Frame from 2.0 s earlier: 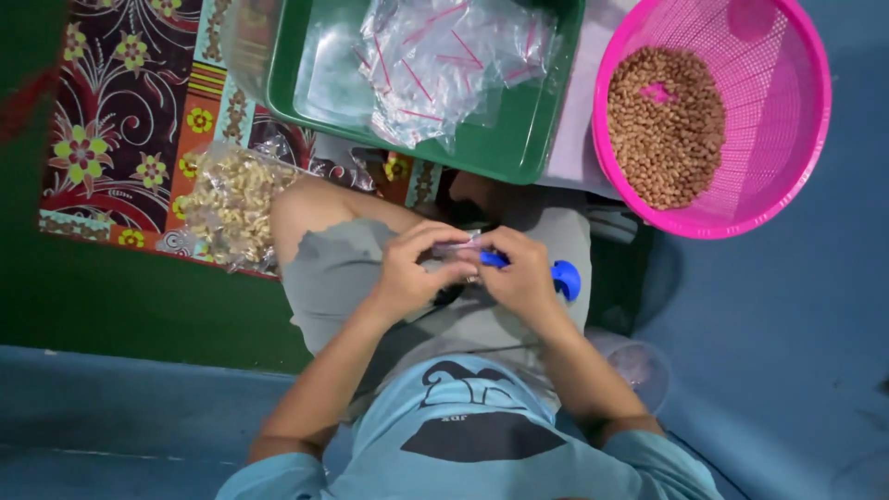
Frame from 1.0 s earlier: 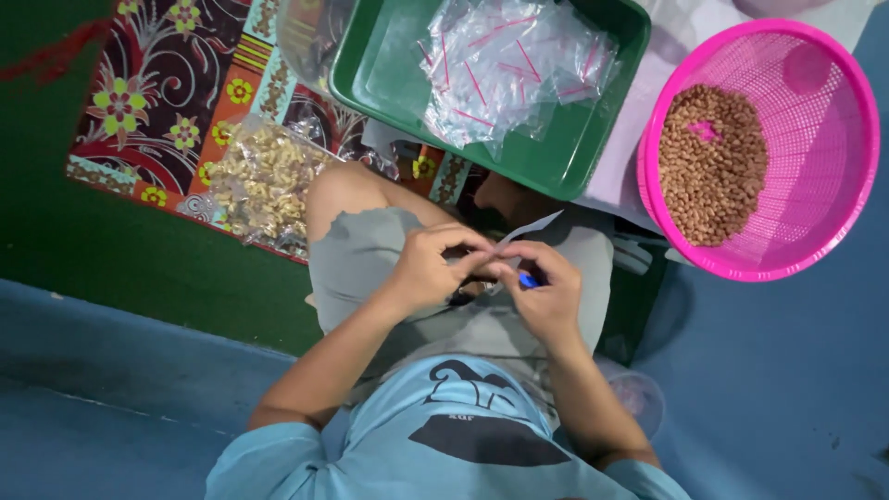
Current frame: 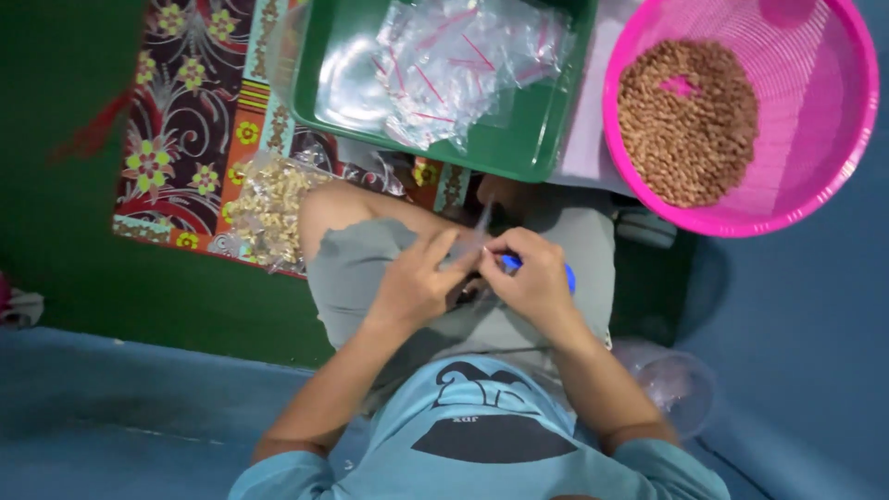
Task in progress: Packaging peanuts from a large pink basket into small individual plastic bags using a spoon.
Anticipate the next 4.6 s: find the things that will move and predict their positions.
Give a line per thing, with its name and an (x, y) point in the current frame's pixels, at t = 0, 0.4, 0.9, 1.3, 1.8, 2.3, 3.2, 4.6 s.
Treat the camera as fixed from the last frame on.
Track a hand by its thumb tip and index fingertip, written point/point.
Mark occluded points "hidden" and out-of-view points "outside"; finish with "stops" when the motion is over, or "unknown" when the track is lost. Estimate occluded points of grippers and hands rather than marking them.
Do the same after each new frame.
blue plastic spoon: (539, 271) (563, 280) (733, 260) (715, 171) (687, 174) (746, 186) (568, 156) (547, 273)
small clear zip bag: (478, 236) (461, 222) (445, 213) (443, 209) (435, 208) (436, 194) (454, 134) (492, 249)
left hand: (472, 264)/(478, 250) (446, 240)/(445, 232) (419, 238)/(424, 226) (422, 239)/(427, 226) (421, 237)/(425, 225) (427, 224)/(424, 211) (454, 148)/(432, 123) (480, 253)/(482, 243)
right hand: (484, 249)/(490, 249) (594, 244)/(566, 239) outside/(844, 271) (756, 216)/(750, 190) (720, 207)/(716, 191) (791, 233)/(783, 211) (639, 223)/(629, 196) (497, 253)/(497, 249)

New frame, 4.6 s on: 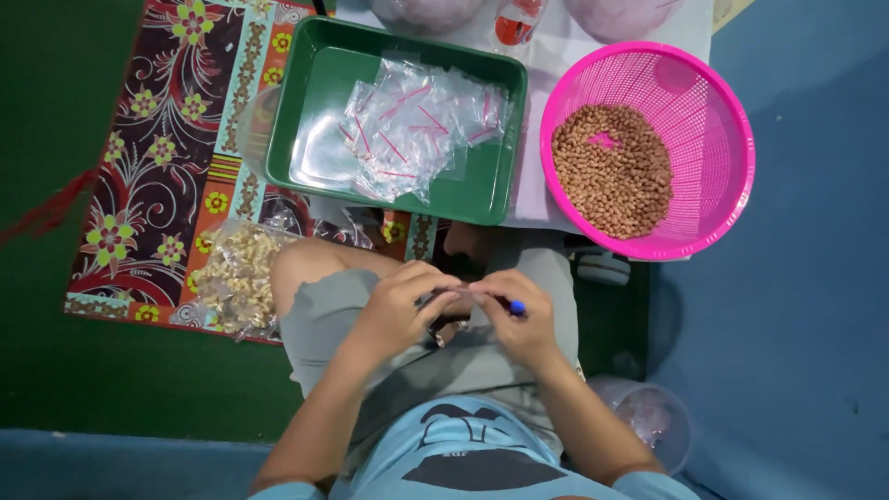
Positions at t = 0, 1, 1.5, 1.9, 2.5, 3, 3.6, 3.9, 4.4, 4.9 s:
blue plastic spoon: (517, 308) (492, 299) (765, 135) (554, 254) (571, 309) (567, 301) (573, 323) (545, 317) (506, 305) (486, 298)
small clear zip bag: (465, 290) (443, 299) hidden hidden hidden hidden hidden hidden hidden hidden
small clear zip bag: hidden hidden hidden hidden hidden (402, 159) (423, 172) (481, 293) (463, 278) (430, 286)
left hand: (455, 294)/(456, 284) (433, 303)/(431, 293) (432, 302)/(428, 293) (442, 299)/(438, 296) (427, 180)/(413, 153) (406, 166)/(404, 169) (432, 174)/(438, 163) (483, 303)/(486, 279) (440, 299)/(437, 293) (441, 321)/(433, 314)
right hand: (470, 294)/(470, 290) (457, 292)/(460, 291) (786, 122)/(834, 89) (507, 242)/(520, 233) (514, 266)/(529, 275) (512, 265)/(529, 275) (508, 300)/(511, 281) (484, 316)/(485, 287) (456, 303)/(471, 297) (436, 311)/(438, 301)

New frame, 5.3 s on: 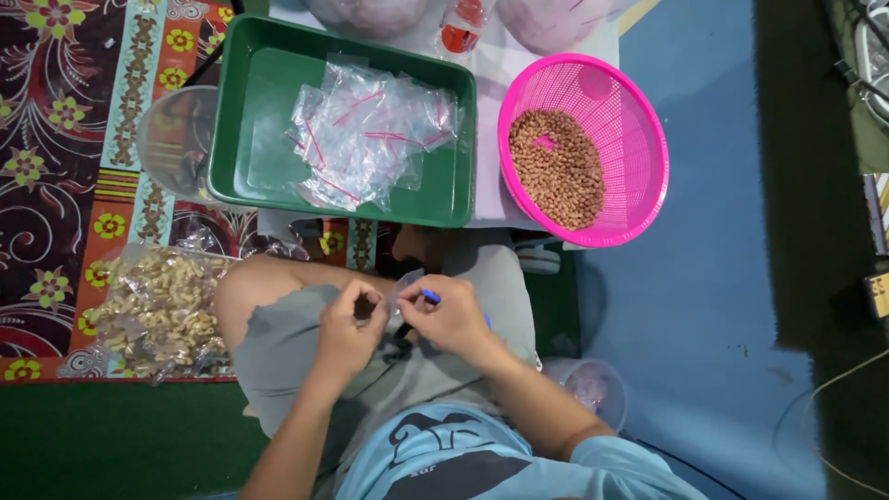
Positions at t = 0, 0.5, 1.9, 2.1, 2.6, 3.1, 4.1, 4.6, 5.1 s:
blue plastic spoon: (453, 308) (462, 303) (573, 202) (580, 197) (483, 206) (518, 246) (478, 307) (501, 299) (651, 134)
small clear zip bag: (400, 294) (410, 306) (401, 269) (394, 238) (397, 191) (398, 207) (424, 306) (454, 279) hidden
left hand: (386, 303)/(378, 309) (400, 328)/(400, 310) (388, 290)/(392, 281) (379, 254)/(382, 239) (396, 210)/(388, 183) (399, 220)/(395, 210) (425, 305)/(428, 299) (423, 300)/(417, 283) (409, 306)/(402, 302)
right hand: (398, 307)/(402, 298) (418, 308)/(421, 299) (600, 216)/(590, 204) (616, 217)/(602, 204) (527, 244)/(516, 227) (592, 305)/(559, 277) (436, 304)/(437, 300) (472, 265)/(477, 272) (677, 134)/(705, 111)

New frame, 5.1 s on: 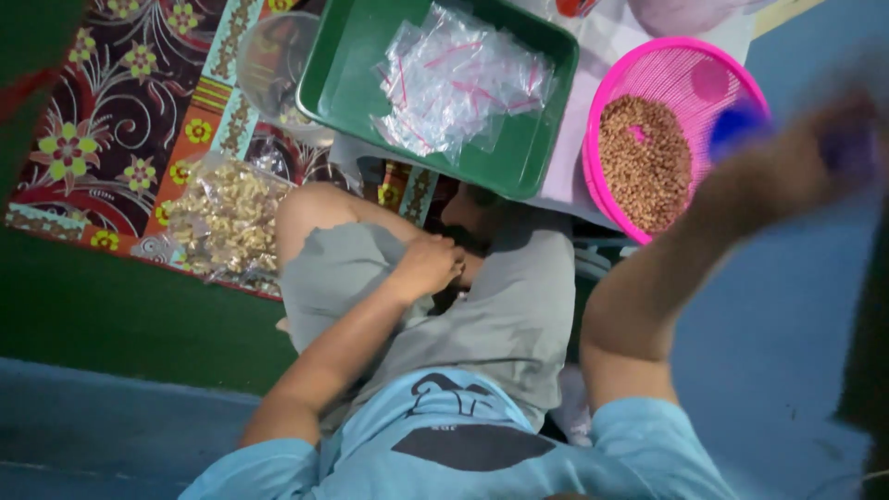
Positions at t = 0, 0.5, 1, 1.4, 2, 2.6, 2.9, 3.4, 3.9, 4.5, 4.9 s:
blue plastic spoon: (785, 139) (584, 277) (571, 277) (563, 277) (556, 276) (556, 269) (558, 268) (556, 267) (557, 272) (513, 287) (547, 269)
small clear zip bag: hidden hidden hidden hidden hidden hidden hidden (431, 81) (418, 90) (464, 243) (463, 256)
left hand: (459, 269)/(453, 264) (455, 274)/(448, 271) (668, 371)/(685, 333) (686, 426)/(707, 365) (764, 403)/(786, 392) (471, 126)/(490, 90) (444, 85)/(451, 53) (430, 71)/(425, 69) (414, 93)/(416, 81) (450, 256)/(455, 249) (461, 261)/(468, 228)
right hand: (815, 144)/(860, 124) (505, 262)/(513, 242) (522, 252)/(530, 266) (512, 242)/(525, 244) (505, 242)/(518, 243) (503, 235)/(515, 239) (505, 236)/(516, 239) (505, 234)/(515, 237) (498, 248)/(508, 245) (466, 256)/(470, 244) (477, 263)/(480, 261)

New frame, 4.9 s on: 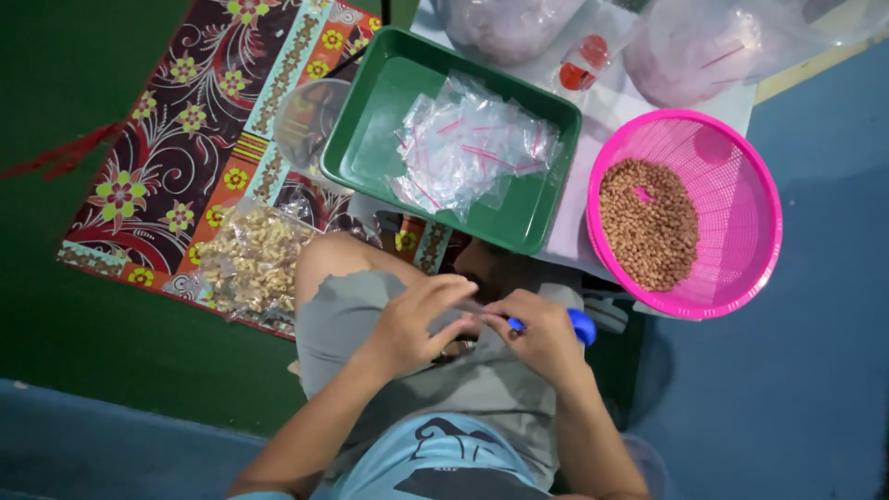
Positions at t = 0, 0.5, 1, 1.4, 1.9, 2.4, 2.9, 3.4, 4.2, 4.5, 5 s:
blue plastic spoon: (553, 326) (539, 333) (529, 326) (555, 341) (638, 325) (675, 235) (674, 244) (700, 247) (651, 238) (553, 230) (607, 312)
small clear zip bag: (469, 310) (486, 291) (485, 301) (496, 316) (468, 292) (458, 288) (458, 286) (456, 278) (490, 220) (486, 199) (480, 242)
left hand: (467, 315)/(475, 284) (472, 320)/(463, 315) (478, 315)/(470, 311) (480, 341)/(476, 326) (450, 309)/(457, 299) (442, 304)/(451, 294) (440, 303)/(449, 291) (440, 300)/(446, 289) (476, 233)/(481, 220) (486, 213)/(478, 169) (482, 253)/(481, 242)
right hand: (483, 317)/(487, 315) (472, 324)/(487, 315) (492, 315)/(497, 316) (499, 323)/(507, 329) (752, 349)/(676, 317) (696, 265)/(695, 250) (707, 274)/(701, 258) (730, 283)/(725, 266) (714, 296)/(706, 274) (595, 297)/(593, 273) (686, 402)/(646, 362)

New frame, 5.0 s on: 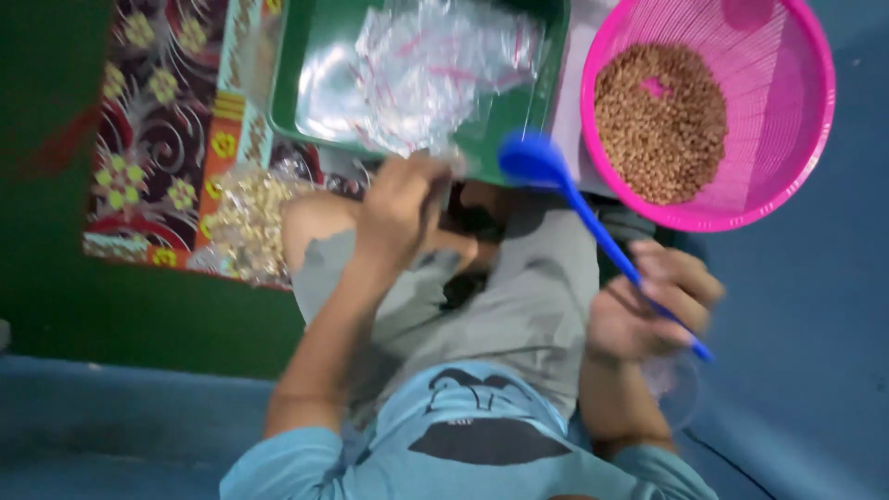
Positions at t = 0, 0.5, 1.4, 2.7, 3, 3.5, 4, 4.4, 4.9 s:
blue plastic spoon: (597, 233) (521, 244) (515, 250) (531, 181) (560, 276) (569, 280) (570, 285) (541, 250) (545, 271)
small clear zip bag: (447, 164) (465, 246) (471, 231) hidden hidden hidden hidden hidden hidden
small clear zip bag: hidden hidden hidden hidden hidden (446, 56) (413, 44) (457, 181) (491, 230)
left hand: (452, 177)/(447, 164) (468, 246)/(463, 242) (465, 239)/(465, 237) (423, 257)/(420, 242) (448, 137)/(441, 121) (452, 71)/(449, 68) (397, 23)/(401, 22) (452, 168)/(454, 164) (471, 252)/(466, 239)
right hand: (686, 333)/(644, 287) (474, 252)/(474, 240) (475, 239)/(478, 240) (487, 180)/(494, 155) (483, 250)/(495, 232) (480, 269)/(488, 252) (493, 274)/(492, 252) (500, 260)/(519, 192) (525, 225)/(527, 219)

